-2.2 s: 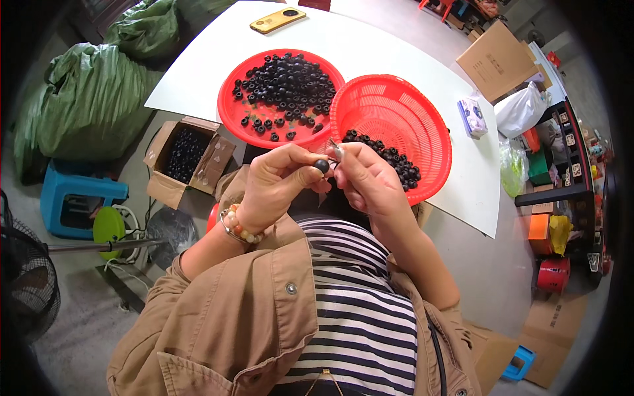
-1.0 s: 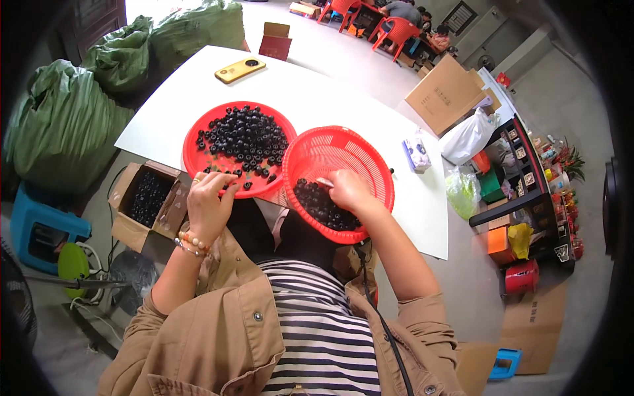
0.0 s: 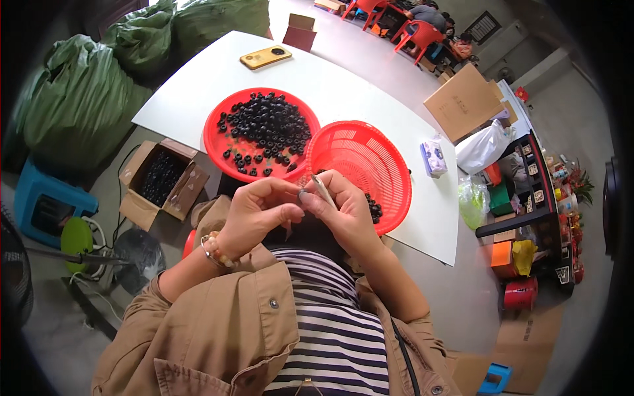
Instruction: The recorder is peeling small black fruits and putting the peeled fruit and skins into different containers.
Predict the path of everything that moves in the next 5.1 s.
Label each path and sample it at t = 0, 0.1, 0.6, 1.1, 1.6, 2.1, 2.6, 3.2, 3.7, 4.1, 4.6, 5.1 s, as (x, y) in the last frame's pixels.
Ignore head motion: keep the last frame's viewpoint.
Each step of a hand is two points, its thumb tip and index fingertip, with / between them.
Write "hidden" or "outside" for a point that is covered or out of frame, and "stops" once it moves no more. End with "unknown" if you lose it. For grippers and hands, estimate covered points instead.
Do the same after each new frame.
small knife with taped handle: (323, 190) (319, 192) (312, 205) (308, 210) (310, 213) (310, 214) (310, 214) (305, 209) (315, 194) (312, 192) (366, 186) (344, 182)
left hand: (297, 207)/(298, 192) (295, 205)/(295, 193) (288, 198)/(295, 190) (290, 200)/(295, 192) (289, 204)/(296, 195) (291, 206)/(296, 198) (291, 207)/(296, 199) (293, 207)/(295, 195) (290, 202)/(295, 193) (296, 211)/(299, 201) (248, 159)/(253, 152) (263, 172)/(267, 169)
right hand: (308, 196)/(309, 192) (303, 199)/(305, 196) (319, 216)/(309, 196) (312, 222)/(308, 201) (314, 226)/(308, 204) (315, 228)/(309, 205) (315, 227)/(307, 207) (313, 221)/(304, 204) (326, 195)/(309, 197) (309, 197)/(301, 191) (351, 188)/(353, 190) (346, 186)/(341, 183)

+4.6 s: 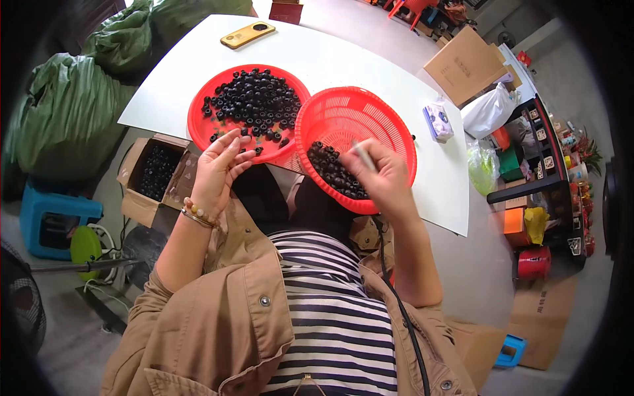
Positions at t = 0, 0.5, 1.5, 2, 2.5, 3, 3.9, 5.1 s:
small knife with taped handle: (364, 156) (343, 153) (331, 152) (343, 148) (319, 176) (311, 172) (303, 194) (299, 187)
small black fruit: hidden hidden hidden hidden (301, 181) (291, 179) (288, 185) (288, 184)
left hand: (235, 141)/(241, 133) (252, 152)/(257, 149) (275, 168)/(279, 165) (277, 171)/(282, 165) (296, 198)/(296, 175) (288, 194)/(286, 187) (282, 189)/(286, 177) (285, 190)/(285, 180)
right hand: (346, 159)/(350, 161) (344, 158)/(339, 155) (335, 163)/(335, 156) (342, 162)/(343, 149) (302, 193)/(305, 170) (293, 185)/(289, 173) (310, 203)/(299, 186) (304, 197)/(294, 184)

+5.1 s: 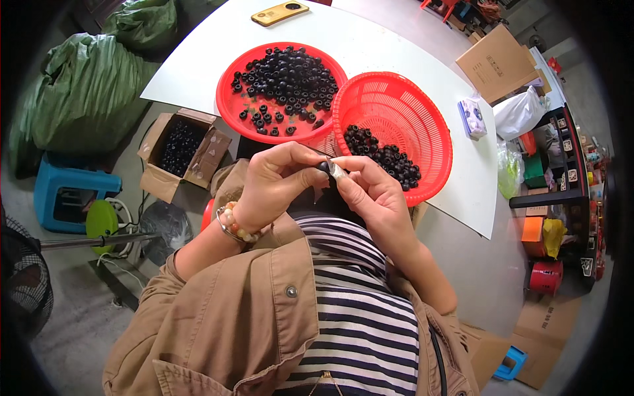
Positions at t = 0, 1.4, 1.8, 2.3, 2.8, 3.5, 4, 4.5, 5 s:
small knife with taped handle: (337, 171) (409, 136) (372, 142) (368, 137) (362, 145) (349, 147) (331, 170) stops
small black fruit: hidden hidden hidden hidden (332, 150) (308, 147) (314, 158) stops
left hand: (321, 173)/(321, 163) (275, 128)/(280, 118) (289, 136)/(295, 133) (304, 145)/(308, 143) (319, 165)/(325, 150) (306, 152)/(311, 143) (310, 161)/(323, 148) (309, 161)/(320, 149) (311, 164)/(313, 154)
right hand: (342, 182)/(331, 168) (394, 134)/(393, 137) (370, 148)/(373, 148) (361, 146)/(373, 146) (342, 147)/(341, 154) (350, 151)/(338, 144) (338, 181)/(332, 161) (336, 183)/(326, 160) (335, 183)/(323, 161)

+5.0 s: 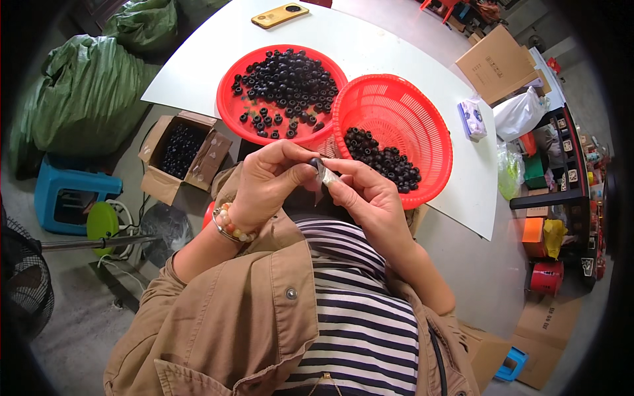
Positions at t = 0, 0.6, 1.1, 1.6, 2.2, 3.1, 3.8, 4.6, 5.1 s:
small knife with taped handle: (328, 175) (325, 167) (342, 156) (354, 155) (403, 147) (395, 158) (360, 175) (338, 186) (333, 184)
small black fruit: (314, 163) (312, 162) (314, 162) (305, 150) hidden hidden hidden hidden hidden
small black fruit: hidden hidden hidden hidden hidden (369, 158) (333, 178) (325, 172) (323, 171)
left hand: (311, 167)/(313, 157) (311, 169)/(312, 156) (305, 163)/(313, 157) (295, 149)/(303, 149) (278, 133)/(286, 127) (334, 183)/(341, 177) (325, 182)/(330, 178) (320, 177)/(328, 164) (321, 177)/(328, 163)
right hand: (335, 186)/(324, 164) (336, 174)/(321, 164) (354, 156)/(334, 157) (344, 158)/(338, 151) (391, 150)/(398, 141) (372, 163)/(369, 151) (335, 186)/(343, 178) (342, 197)/(339, 174) (340, 197)/(334, 174)

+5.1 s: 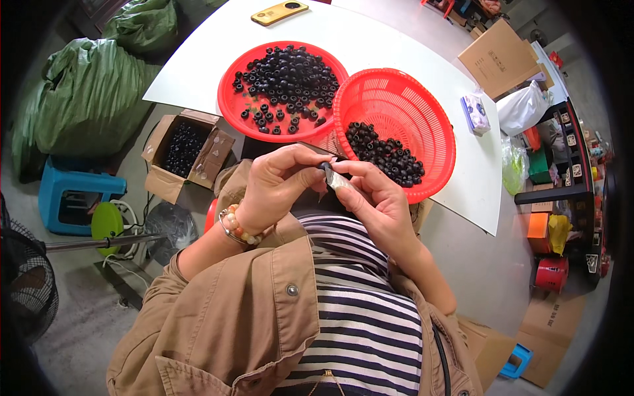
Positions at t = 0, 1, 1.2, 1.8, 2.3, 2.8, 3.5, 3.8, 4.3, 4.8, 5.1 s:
small knife with taped handle: (335, 179) (346, 151) (348, 154) (380, 149) (410, 136) (388, 142) (357, 166) (353, 161) (341, 161) (336, 174) (333, 175)
small black fruit: hidden hidden hidden hidden hidden hidden (335, 175) (331, 164) (322, 160) stops
left hand: (322, 172)/(329, 158) (322, 170)/(328, 157) (321, 171)/(326, 158) (260, 121)/(267, 111) (326, 181)/(331, 175) (326, 184)/(331, 179) (327, 177)/(335, 166) (319, 169)/(324, 164) (313, 162)/(321, 157) stops
right hand: (341, 192)/(336, 169) (354, 157)/(343, 157) (338, 159)/(336, 150) (369, 154)/(364, 149) (399, 139)/(397, 135) (395, 151)/(393, 143) (342, 179)/(337, 171) (334, 169)/(335, 164) (347, 171)/(338, 156) (340, 187)/(336, 164) (338, 187)/(332, 165)

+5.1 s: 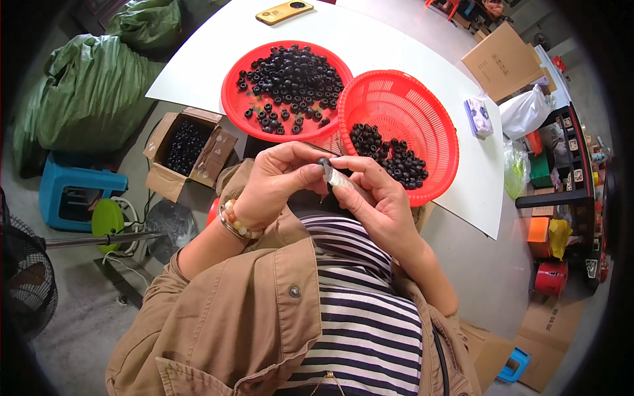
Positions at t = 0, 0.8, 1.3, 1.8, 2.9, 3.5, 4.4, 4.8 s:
small knife with taped handle: (337, 177) (342, 173) (337, 178) (334, 177) (349, 162) (352, 161) (413, 143) (408, 134)
small black fruit: (323, 163) (326, 166) (324, 164) (322, 165) (325, 164) (309, 142) hidden hidden
left hand: (318, 167)/(325, 156) (320, 167)/(325, 161) (319, 166)/(325, 159) (320, 169)/(322, 159) (321, 171)/(323, 161) (301, 144)/(306, 138) (310, 151)/(316, 147) (333, 188)/(334, 185)
right hand: (342, 189)/(336, 167) (350, 183)/(344, 171) (343, 191)/(336, 167) (341, 189)/(333, 167) (360, 160)/(341, 163) (343, 163)/(335, 159) (400, 149)/(394, 143) (399, 137)/(395, 134)

